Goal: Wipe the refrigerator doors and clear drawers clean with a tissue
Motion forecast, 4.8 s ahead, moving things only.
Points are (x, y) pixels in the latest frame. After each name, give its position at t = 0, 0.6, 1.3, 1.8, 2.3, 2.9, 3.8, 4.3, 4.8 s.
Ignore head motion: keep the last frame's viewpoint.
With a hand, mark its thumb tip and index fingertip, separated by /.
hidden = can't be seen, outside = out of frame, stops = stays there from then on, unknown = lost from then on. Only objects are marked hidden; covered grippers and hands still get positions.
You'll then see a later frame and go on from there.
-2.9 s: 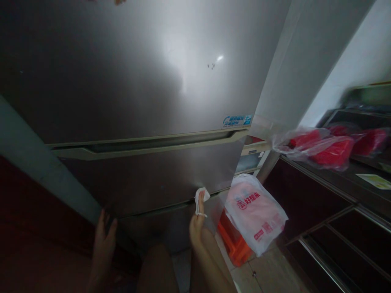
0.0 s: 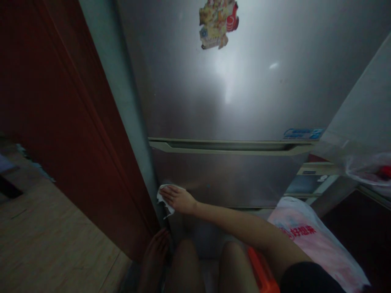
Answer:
white tissue: (166, 198) (167, 187) (160, 187) (169, 182) (164, 169) (174, 194) (175, 201) (181, 167) (179, 197)
left hand: (160, 243)/(164, 233) (162, 245)/(163, 237) (162, 245)/(165, 236) (163, 246)/(166, 237) (165, 245)/(168, 236) (167, 242)/(169, 235) (172, 162)/(175, 150) (173, 159)/(179, 149) (171, 158)/(179, 148)
right hand: (168, 201)/(163, 196) (171, 198)/(171, 195) (162, 196)/(158, 189) (173, 193)/(168, 188) (168, 179)/(161, 172) (179, 202)/(173, 198) (176, 209)/(172, 204) (179, 176)/(174, 170) (182, 206)/(177, 201)

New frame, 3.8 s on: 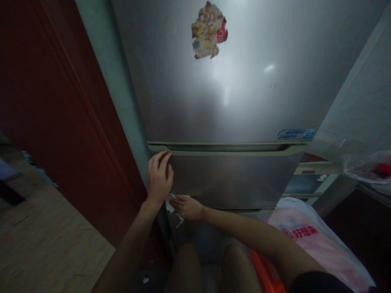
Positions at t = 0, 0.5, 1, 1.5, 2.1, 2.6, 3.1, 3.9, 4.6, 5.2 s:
white tissue: (175, 203) (179, 169) (178, 199) (181, 183) (180, 187) (188, 201) (191, 159) (201, 190) (204, 198) (216, 174)
right hand: (176, 211)/(172, 206) (178, 178)/(173, 172) (181, 208)/(177, 203) (184, 195)/(177, 190) (182, 195)/(177, 190) (193, 210)/(190, 209) (194, 171)/(186, 167) (205, 199)/(197, 194) (208, 207)/(200, 201) (222, 183)/(212, 179)

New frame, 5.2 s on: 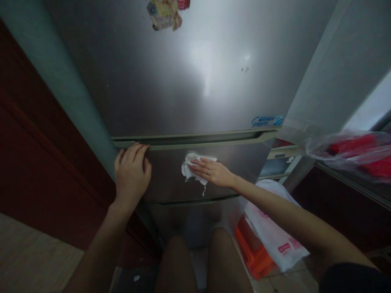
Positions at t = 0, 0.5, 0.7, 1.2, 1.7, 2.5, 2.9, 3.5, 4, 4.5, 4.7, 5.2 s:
white tissue: (195, 167) (198, 189) (206, 199) (213, 155) (210, 198) (216, 211) (213, 207) (186, 185) (163, 166) (135, 166) (136, 157) (145, 157)
left hand: (147, 158)/(150, 146) (148, 159)/(151, 145) (148, 158)/(152, 145) (150, 158)/(151, 145) (150, 158)/(151, 146) (155, 162)/(154, 147) (192, 224)/(194, 217) unknown
right hand: (201, 176)/(191, 173) (202, 196)/(194, 193) (210, 207)/(201, 204) (220, 165)/(206, 162) (214, 204)/(205, 202) (223, 215)/(221, 200) (224, 208)/(212, 196) (217, 216)/(207, 210) (218, 224)/(208, 219) (215, 228)/(205, 224) (214, 228)/(203, 224) (214, 230)/(203, 228)

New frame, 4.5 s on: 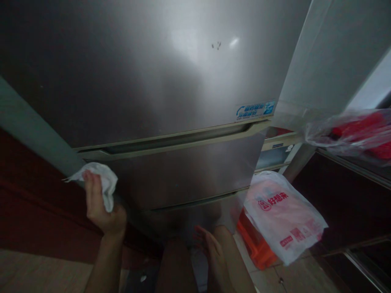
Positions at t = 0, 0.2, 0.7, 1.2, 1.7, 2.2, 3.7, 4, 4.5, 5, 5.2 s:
white tissue: (99, 181) (104, 168) (115, 167) (179, 161) (254, 148) (251, 174) (254, 156) (257, 151) (234, 198) (233, 184) (236, 167)
left hand: (118, 190)/(103, 173) (115, 179)/(100, 163) (133, 176)/(121, 160) (187, 174)/(185, 154) (249, 160)/(260, 143) (252, 183)/(258, 174) (251, 159)/(260, 149) (255, 156)/(263, 143) (234, 200)/(241, 194) (229, 187)/(239, 180) (231, 172)/(243, 163)
right hand: (206, 235)/(197, 229) (205, 235)/(195, 230) (205, 237)/(195, 233) (211, 238)/(199, 233) (254, 204)/(250, 195) (256, 207)/(255, 199) (255, 213)/(252, 206) (251, 213)/(248, 207) (250, 214)/(247, 209) (248, 216)/(245, 211) (247, 216)/(244, 212)

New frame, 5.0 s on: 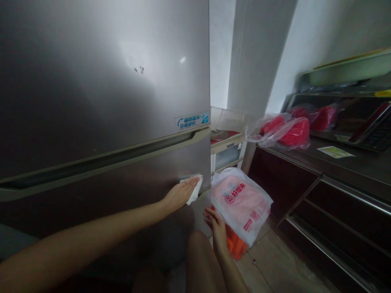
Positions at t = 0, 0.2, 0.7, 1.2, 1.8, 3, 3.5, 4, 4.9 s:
white tissue: (193, 188) (190, 173) (194, 162) (190, 199) (183, 163) (166, 167) (171, 206) (157, 196) (152, 220)
left hand: (189, 192)/(198, 183) (186, 178)/(196, 167) (191, 166)/(199, 154) (189, 201)/(197, 194) (181, 169)/(191, 161) (164, 174)/(176, 166) (172, 211)/(180, 205) (156, 200)/(168, 195) (151, 224)/(161, 218)
right hand: (210, 215)/(208, 211) (209, 216)/(207, 212) (207, 217)/(205, 213) (212, 190)/(213, 182) (208, 192)/(209, 184) stops

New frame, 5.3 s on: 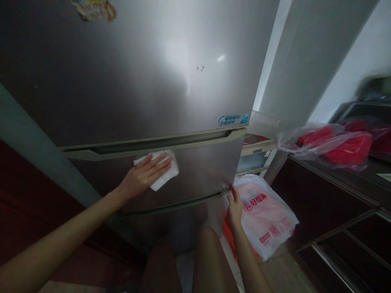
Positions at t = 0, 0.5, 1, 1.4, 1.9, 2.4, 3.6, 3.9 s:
white tissue: (160, 168) (164, 206) (156, 193) (151, 177) (154, 211) (111, 170) (102, 171) (130, 209)
left hand: (158, 174)/(172, 168) (162, 208)/(173, 206) (152, 196)/(166, 193) (147, 183)/(161, 177) (151, 213)/(165, 210) (108, 179)/(124, 168) (101, 180)/(117, 169) (125, 214)/(136, 205)

